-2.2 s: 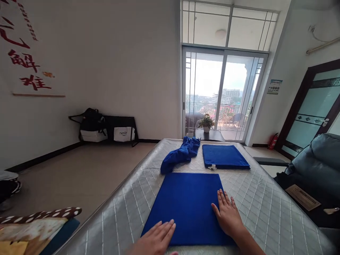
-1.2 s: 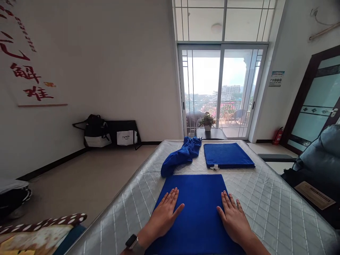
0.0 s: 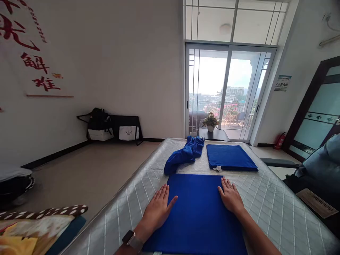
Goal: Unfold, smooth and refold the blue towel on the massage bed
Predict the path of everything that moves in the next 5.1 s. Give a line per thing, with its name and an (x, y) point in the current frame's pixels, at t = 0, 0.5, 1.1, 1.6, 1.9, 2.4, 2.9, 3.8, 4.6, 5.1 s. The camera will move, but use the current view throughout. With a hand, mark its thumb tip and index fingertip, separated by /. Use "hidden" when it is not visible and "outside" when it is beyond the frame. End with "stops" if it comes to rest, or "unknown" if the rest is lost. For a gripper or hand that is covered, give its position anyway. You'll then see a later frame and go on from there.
left hand: (177, 199)/(170, 187) (228, 194)/(223, 183) (197, 185)/(191, 176) (181, 184)/(175, 176) (181, 184)/(175, 176) (181, 185)/(175, 176) (187, 185)/(181, 176) (191, 182)/(187, 174) (183, 181)/(179, 174) (183, 181)/(178, 174)

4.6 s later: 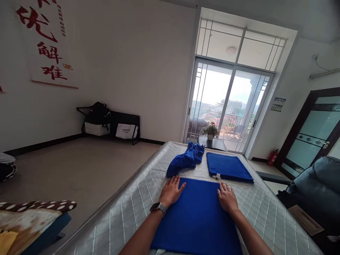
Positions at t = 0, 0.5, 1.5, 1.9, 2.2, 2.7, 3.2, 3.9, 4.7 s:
left hand: (185, 185)/(180, 178) (185, 185)/(180, 177) (203, 191)/(200, 182) (186, 188)/(181, 179) (185, 188)/(181, 180) (210, 204)/(209, 193) (192, 198)/(190, 187) (181, 196)/(178, 185) (219, 223)/(221, 205)
right hand: (219, 192)/(220, 183) (219, 198)/(221, 189) (220, 198)/(222, 190) (220, 198)/(222, 190) (220, 199)/(221, 190) (219, 200)/(221, 191) (220, 200)/(221, 191) stops

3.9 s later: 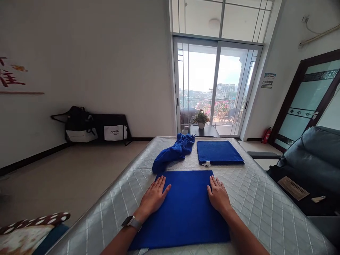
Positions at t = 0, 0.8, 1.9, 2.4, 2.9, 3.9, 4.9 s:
left hand: (168, 189)/(166, 179) (206, 210)/(208, 191) (169, 188)/(163, 178) (168, 187)/(163, 178) (173, 187)/(166, 178) (172, 179)/(170, 172) (168, 179)/(165, 172)
right hand: (208, 187)/(210, 177) (209, 189)/(211, 179) (208, 189)/(211, 179) (206, 179)/(209, 171) (207, 179)/(209, 171) (208, 180)/(209, 172) (205, 187)/(208, 177)

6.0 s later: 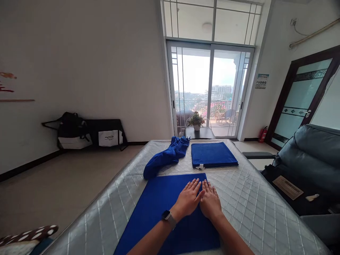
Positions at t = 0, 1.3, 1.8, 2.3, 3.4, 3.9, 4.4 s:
left hand: (203, 195)/(202, 184) (160, 194)/(154, 184) (160, 195)/(155, 184) (179, 203)/(179, 188) (155, 213)/(152, 197) (155, 215)/(152, 198) (170, 222)/(171, 200)
right hand: (201, 194)/(202, 183) (199, 194)/(202, 183) (198, 203)/(203, 191) (199, 203)/(204, 190) (199, 203)/(204, 190) (198, 213)/(204, 198) (200, 214)/(205, 199)

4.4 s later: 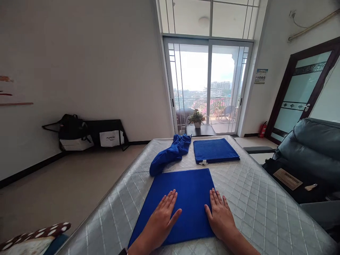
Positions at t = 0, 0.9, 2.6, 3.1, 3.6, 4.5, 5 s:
left hand: (179, 212)/(179, 192) (149, 240)/(146, 217) (160, 245)/(163, 230) unknown
right hand: (206, 205)/(210, 191) (205, 205)/(210, 191) (211, 242)/(214, 220) (215, 239)/(217, 220) (216, 224)/(215, 208) (209, 207)/(212, 192) (209, 204)/(210, 191)

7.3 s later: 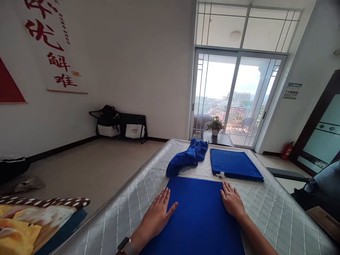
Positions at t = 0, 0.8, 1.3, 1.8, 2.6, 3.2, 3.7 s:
left hand: (176, 205)/(170, 191) (225, 202)/(220, 189) (213, 192)/(206, 181) (187, 186)/(181, 177) (186, 185)/(180, 177) (181, 184)/(177, 176) (181, 185)/(177, 177)

